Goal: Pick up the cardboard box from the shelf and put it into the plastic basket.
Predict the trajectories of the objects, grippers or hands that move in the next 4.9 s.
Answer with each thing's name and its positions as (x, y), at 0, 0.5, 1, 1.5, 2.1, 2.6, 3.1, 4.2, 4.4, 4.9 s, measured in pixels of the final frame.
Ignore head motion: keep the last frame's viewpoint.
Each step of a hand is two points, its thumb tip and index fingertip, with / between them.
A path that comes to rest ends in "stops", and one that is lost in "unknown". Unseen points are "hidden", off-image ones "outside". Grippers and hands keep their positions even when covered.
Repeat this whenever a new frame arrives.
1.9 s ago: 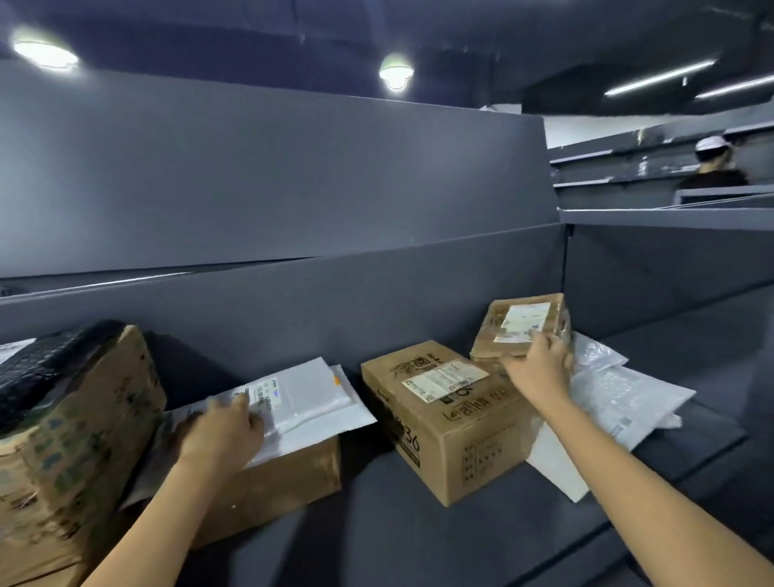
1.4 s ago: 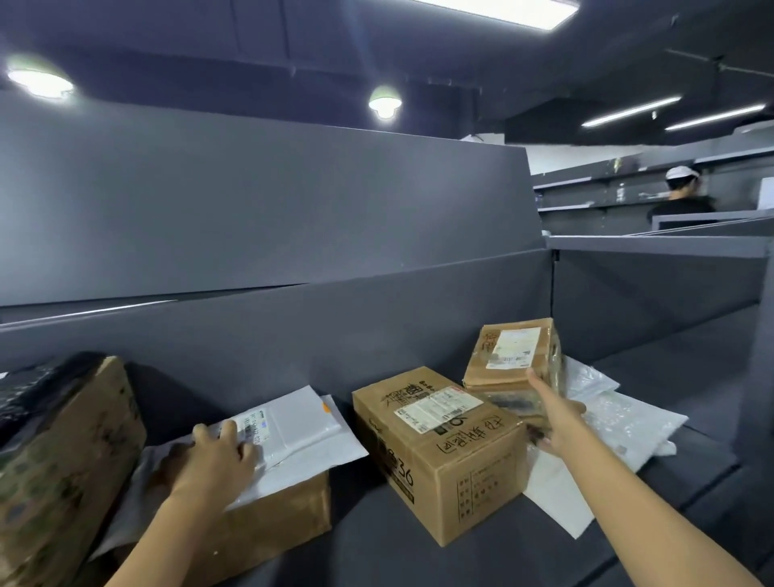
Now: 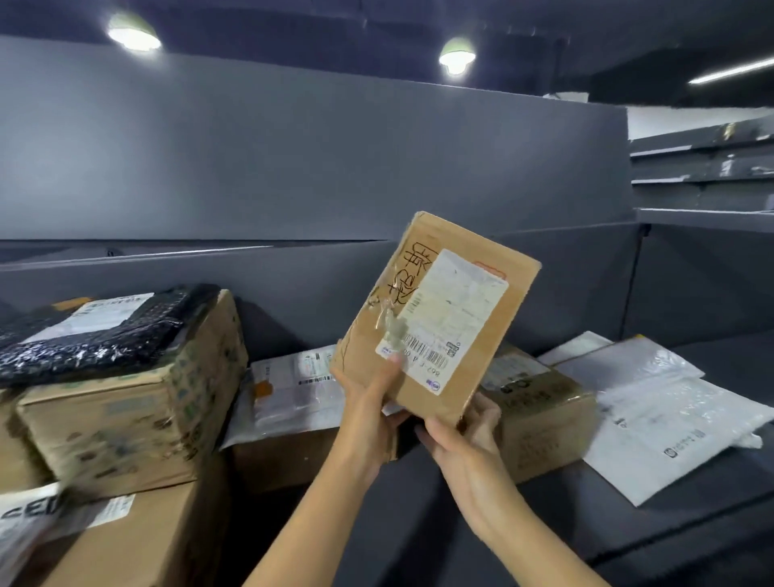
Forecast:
small cardboard box with white label: (435, 317) (410, 417) outside hidden hidden hidden outside hidden hidden hidden
left hand: (408, 351)/(392, 343) (365, 398)/(356, 371) (520, 488)/(552, 490) outside unknown
right hand: (433, 425)/(448, 388) (543, 418)/(523, 366) outside unknown

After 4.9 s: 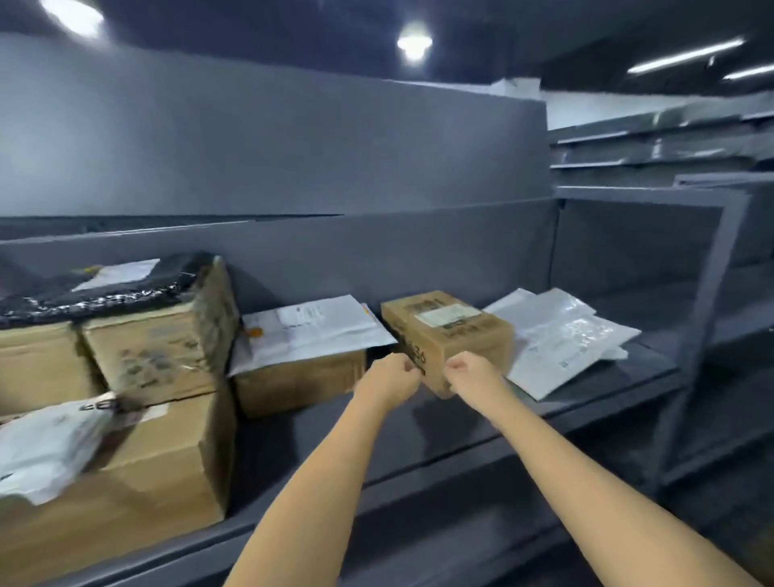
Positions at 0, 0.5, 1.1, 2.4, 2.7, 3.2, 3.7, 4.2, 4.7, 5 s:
cardboard box printed BoBo 36: (447, 335) (447, 335) (450, 342) (424, 276) (395, 246) (387, 247) (368, 259) (374, 245) (346, 258) (346, 262)
left hand: (411, 375)/(414, 388) (386, 361)/(385, 371) (446, 328)/(422, 334) (355, 236)/(365, 231) (334, 216)/(323, 218) (307, 218)/(338, 225) (297, 237)/(319, 243) (293, 228)/(318, 228) (278, 236)/(303, 248) (282, 245)/(303, 254)
right hand: (444, 368)/(441, 373) (430, 340)/(438, 331) (477, 311)/(493, 327) (491, 205)/(484, 204) (468, 235)/(448, 230) (447, 224)/(427, 230) (430, 217)/(412, 224) (441, 229)/(424, 223) (405, 235)/(390, 237) (409, 243)/(397, 242)

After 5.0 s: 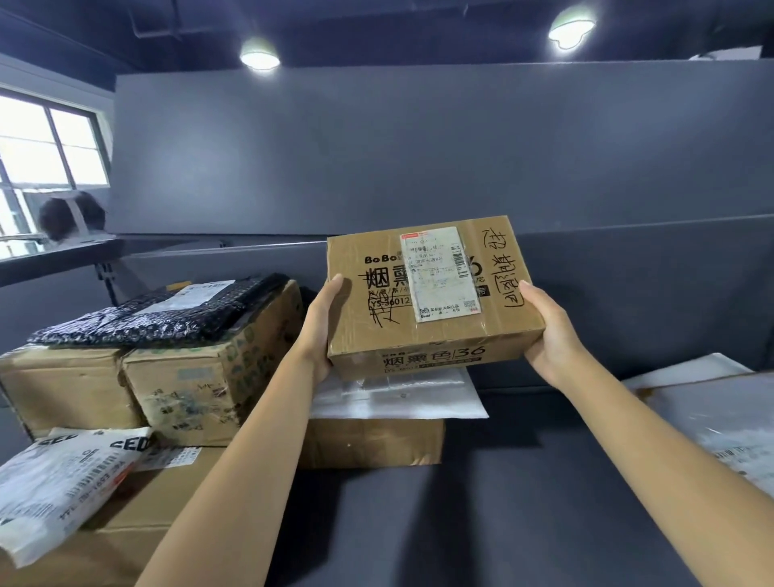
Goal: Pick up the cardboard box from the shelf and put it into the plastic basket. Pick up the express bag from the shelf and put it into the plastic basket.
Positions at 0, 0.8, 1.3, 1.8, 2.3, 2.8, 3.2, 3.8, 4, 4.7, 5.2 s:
cardboard box printed BoBo 36: (432, 297) outside outside hidden outside outside outside outside outside hidden hidden
left hand: (343, 277)/(371, 288) (770, 370)/(771, 363) outside outside outside outside outside outside outside outside outside
right hand: (518, 283)/(500, 278) outside unknown

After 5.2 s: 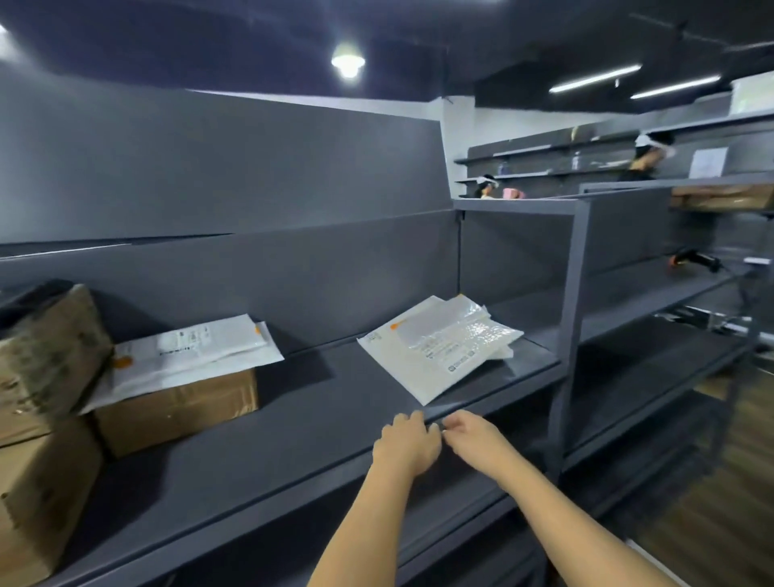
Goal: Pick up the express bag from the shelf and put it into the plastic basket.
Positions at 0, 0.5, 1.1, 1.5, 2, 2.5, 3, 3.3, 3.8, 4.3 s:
small express bag with orange stripe: (438, 321) (438, 321) (438, 321) (442, 315) (396, 301) (379, 298) (362, 294) (360, 296) (414, 307) (480, 358)
left hand: (432, 423)/(419, 417) (377, 358)/(374, 357) (352, 344)/(348, 340) (350, 339)/(347, 337) (349, 331)/(342, 329) (344, 311)/(333, 306) (348, 329)/(348, 319) (347, 331)/(346, 321) (395, 340)/(398, 334) (451, 389)/(454, 386)
right hand: (444, 433)/(441, 429) (393, 363)/(402, 351) (384, 345)/(398, 332) (397, 345)/(411, 326) (397, 303)/(398, 304) (413, 301)/(408, 296) (388, 268)/(394, 255) (389, 270)/(383, 262) (423, 324)/(423, 310) (494, 375)/(494, 362)

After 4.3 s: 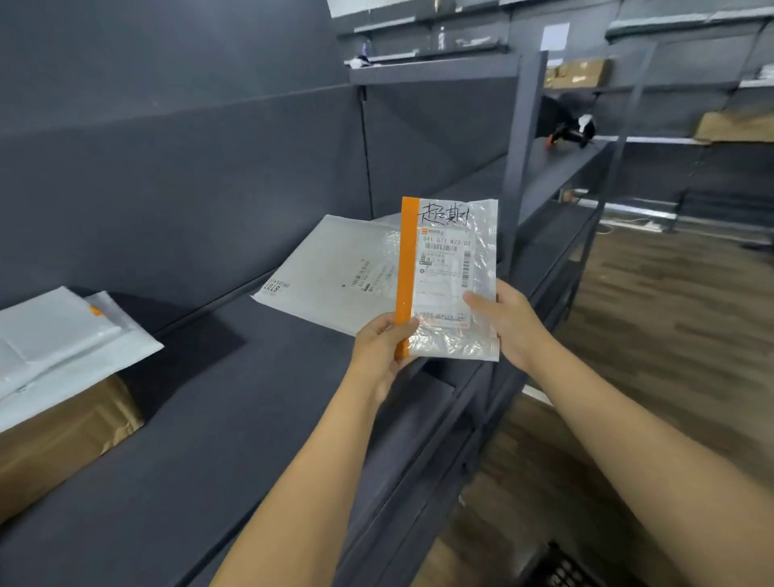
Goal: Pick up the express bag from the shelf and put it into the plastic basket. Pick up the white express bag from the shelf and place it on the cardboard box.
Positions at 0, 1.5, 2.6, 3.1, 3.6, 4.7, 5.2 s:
small express bag with orange stripe: (447, 278) outside outside outside hidden hidden hidden
left hand: (418, 324)/(420, 319) outside outside (500, 538)/(498, 535) (415, 370)/(409, 368) (301, 320)/(302, 320) (285, 308)/(286, 306)
right hand: (465, 295)/(459, 279) outside outside (531, 551)/(525, 549) (455, 365)/(441, 365) (381, 294)/(385, 280) (378, 273)/(382, 264)

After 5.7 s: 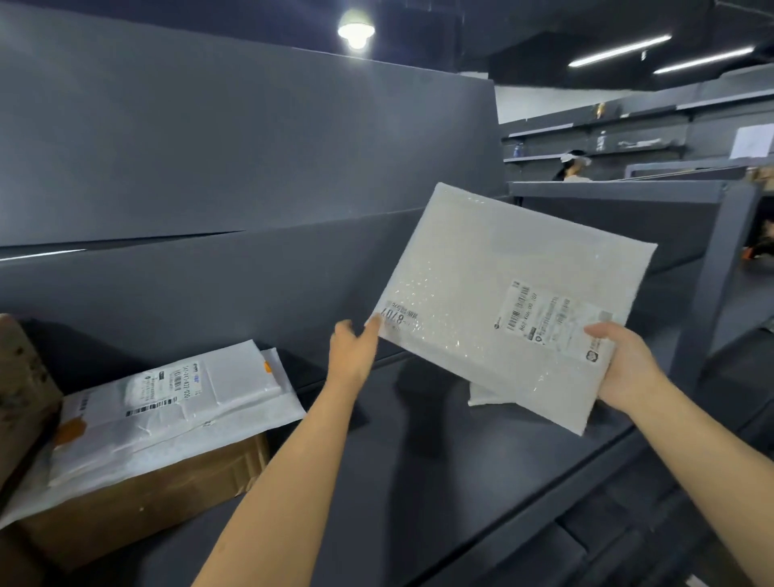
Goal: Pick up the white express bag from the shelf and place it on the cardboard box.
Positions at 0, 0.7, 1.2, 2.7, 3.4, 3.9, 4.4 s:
large white express bag marked 8707: (514, 303) (418, 332) (234, 378) outside outside outside outside
small white padded express bag: (489, 395) (489, 395) (489, 395) (489, 395) (489, 395) (489, 395) (532, 361)
left hand: (377, 313)/(356, 319) (316, 334)/(317, 339) (97, 389)/(77, 385) outside/(72, 585) (51, 549)/(55, 523) (239, 445)/(242, 457) (443, 396)/(423, 375)
right hand: (582, 333)/(564, 317) (489, 314)/(482, 305) (315, 336)/(313, 327) (328, 511)/(323, 516) (312, 501)/(317, 463) (294, 424)/(295, 429) (503, 413)/(505, 383)

